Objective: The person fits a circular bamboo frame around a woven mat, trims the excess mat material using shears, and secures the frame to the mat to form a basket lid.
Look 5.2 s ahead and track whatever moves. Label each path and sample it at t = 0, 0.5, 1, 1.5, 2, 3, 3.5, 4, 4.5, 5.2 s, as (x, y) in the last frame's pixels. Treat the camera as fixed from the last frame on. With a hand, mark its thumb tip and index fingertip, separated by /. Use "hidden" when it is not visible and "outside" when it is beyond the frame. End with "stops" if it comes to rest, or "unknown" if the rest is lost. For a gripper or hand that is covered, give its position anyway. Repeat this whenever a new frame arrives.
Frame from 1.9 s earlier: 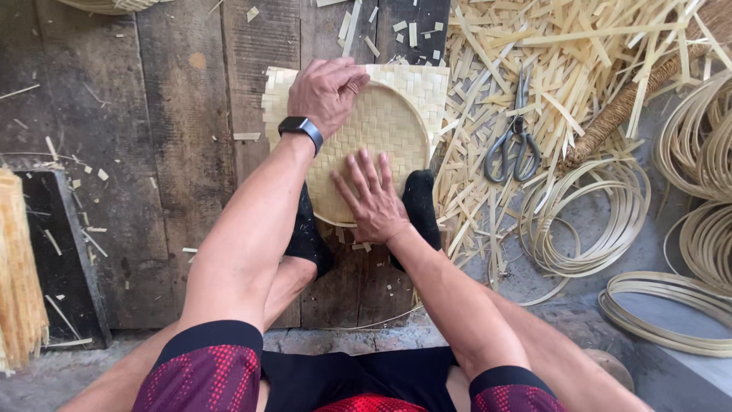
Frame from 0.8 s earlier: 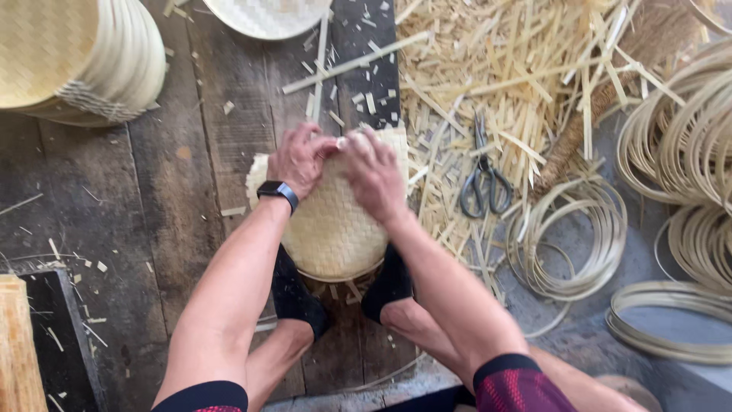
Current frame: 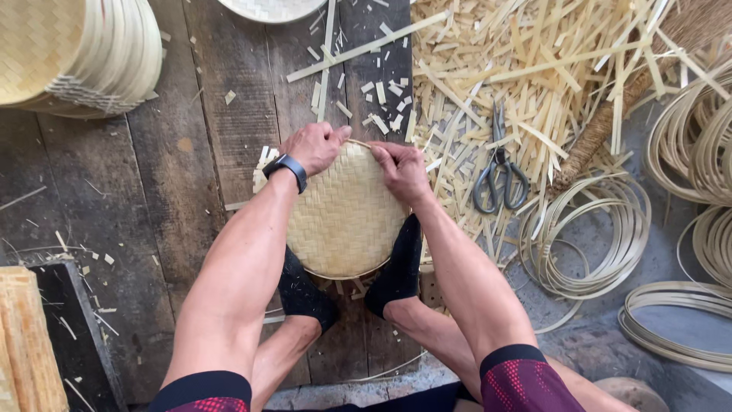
woven bamboo mat: (341, 209) (340, 213) (347, 215) (343, 218) (342, 192) (332, 228) (342, 215) (348, 226) (353, 230) (354, 230)
circular bamboo frame: (341, 209) (343, 213) (347, 215) (345, 218) (342, 192) (333, 233) (342, 220) (351, 231) (355, 234) (357, 235)
round wooden mold with block handle: hidden hidden hidden hidden hidden (333, 230) (343, 220) (353, 230) (357, 233) (358, 235)
metal shears: (500, 161) (500, 161) (500, 161) (500, 161) (500, 161) (482, 182) (478, 248) (431, 230) (434, 211) (416, 204)
left hand: (347, 132)/(331, 150) (348, 133)/(328, 153) (312, 117)/(307, 115) (292, 148)/(293, 162) (329, 158)/(296, 139) (381, 234)/(298, 204) (380, 236)/(342, 181) (393, 238)/(341, 193) (389, 253)/(357, 197) (379, 271)/(372, 201)
right hand: (373, 151)/(369, 146) (385, 149)/(384, 163) (328, 123)/(331, 133) (305, 150)/(319, 156) (621, 233)/(626, 227) (476, 214)/(485, 203) (462, 257)/(475, 257) (444, 243)/(454, 239) (453, 217)/(458, 211) (430, 208)/(441, 185)

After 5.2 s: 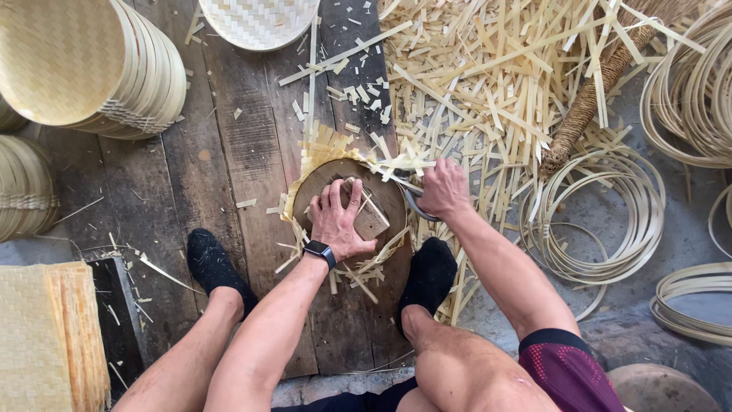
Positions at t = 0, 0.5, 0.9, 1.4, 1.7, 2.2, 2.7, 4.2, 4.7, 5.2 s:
metal shears: (412, 188) (412, 181) (406, 176) (416, 190) (423, 190) (424, 193) (412, 186) (403, 178) (397, 176) (396, 179)
left hand: (374, 246)/(358, 177) (382, 230)/(342, 179) (376, 241)/(355, 181) (366, 258)/(372, 196) (391, 237)/(344, 184) (393, 234)/(359, 183) (380, 238)/(373, 189) (381, 223)/(329, 180) (373, 239)/(345, 180) (360, 257)/(364, 194)
right hand: (424, 190)/(433, 168) (435, 182)/(440, 168) (422, 182)/(432, 166) (428, 189)/(441, 181) (432, 201)/(452, 179) (437, 191)/(440, 181) (434, 191)/(436, 181) (429, 179)/(434, 162) (419, 182)/(424, 165) (417, 189)/(427, 167)

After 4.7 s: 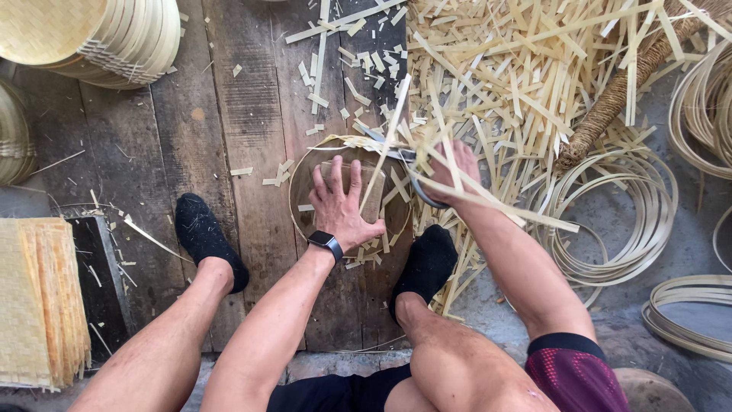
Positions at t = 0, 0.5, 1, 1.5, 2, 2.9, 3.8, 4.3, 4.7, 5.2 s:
woven bamboo mat: (350, 201) (347, 201) (348, 200) (348, 201) (363, 203) (357, 212) (359, 195) (351, 196) (360, 180) (365, 170)
circular bamboo frame: (350, 203) (347, 201) (348, 200) (348, 201) (363, 203) (357, 212) (359, 195) (351, 196) (364, 182) (365, 170)
round wooden mold with block handle: (351, 201) (349, 202) (350, 200) (351, 205) (360, 207) (358, 214) (359, 195) (354, 195) (382, 180) (418, 196)
metal shears: (408, 159) (407, 162) (409, 163) (502, 122) (499, 139) stops
left hand: (378, 225)/(354, 159) (362, 242)/(373, 176) (369, 237)/(353, 162) (378, 142)/(374, 154) (369, 146)/(362, 141) (314, 185)/(311, 179) (328, 235)/(331, 231) (325, 239)/(328, 233) (336, 223)/(334, 187) (311, 187)/(329, 171)
right hand: (430, 168)/(438, 150) (428, 175)/(440, 152) (430, 180)/(426, 156) (499, 156)/(525, 141) (411, 194)/(418, 189) (413, 206)/(415, 204) (407, 221)/(403, 217) (395, 219)/(425, 188) (365, 208)/(433, 144) (450, 203)/(423, 187)

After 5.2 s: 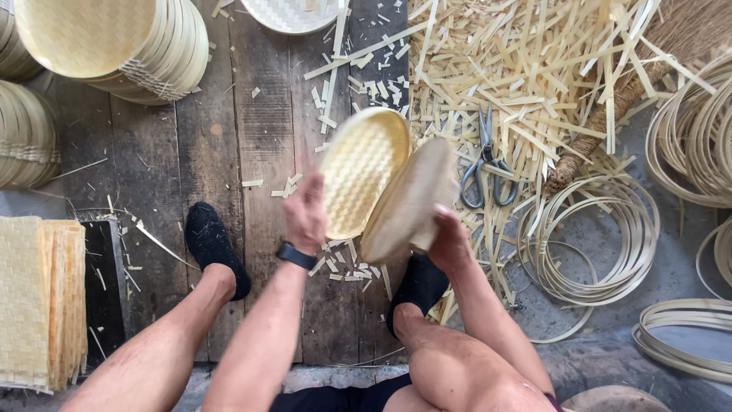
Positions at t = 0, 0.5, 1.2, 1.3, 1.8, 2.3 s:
woven bamboo mat: (361, 172) (265, 174) (348, 197) (351, 195) (351, 176) outside
circular bamboo frame: (361, 172) (265, 174) (348, 197) (351, 195) (351, 176) outside
round wooden mold with block handle: (409, 201) (377, 195) hidden hidden hidden (369, 200)
left hand: (313, 183)/(329, 174) (175, 140)/(205, 147) (315, 139)/(316, 140) (325, 135)/(321, 131) (358, 252)/(365, 226) (136, 65)/(153, 50)
right hand: (437, 206)/(414, 195) (421, 199)/(388, 186) (407, 240)/(393, 254) (422, 237)/(410, 238) (421, 231)/(412, 228) (425, 229)/(418, 229)

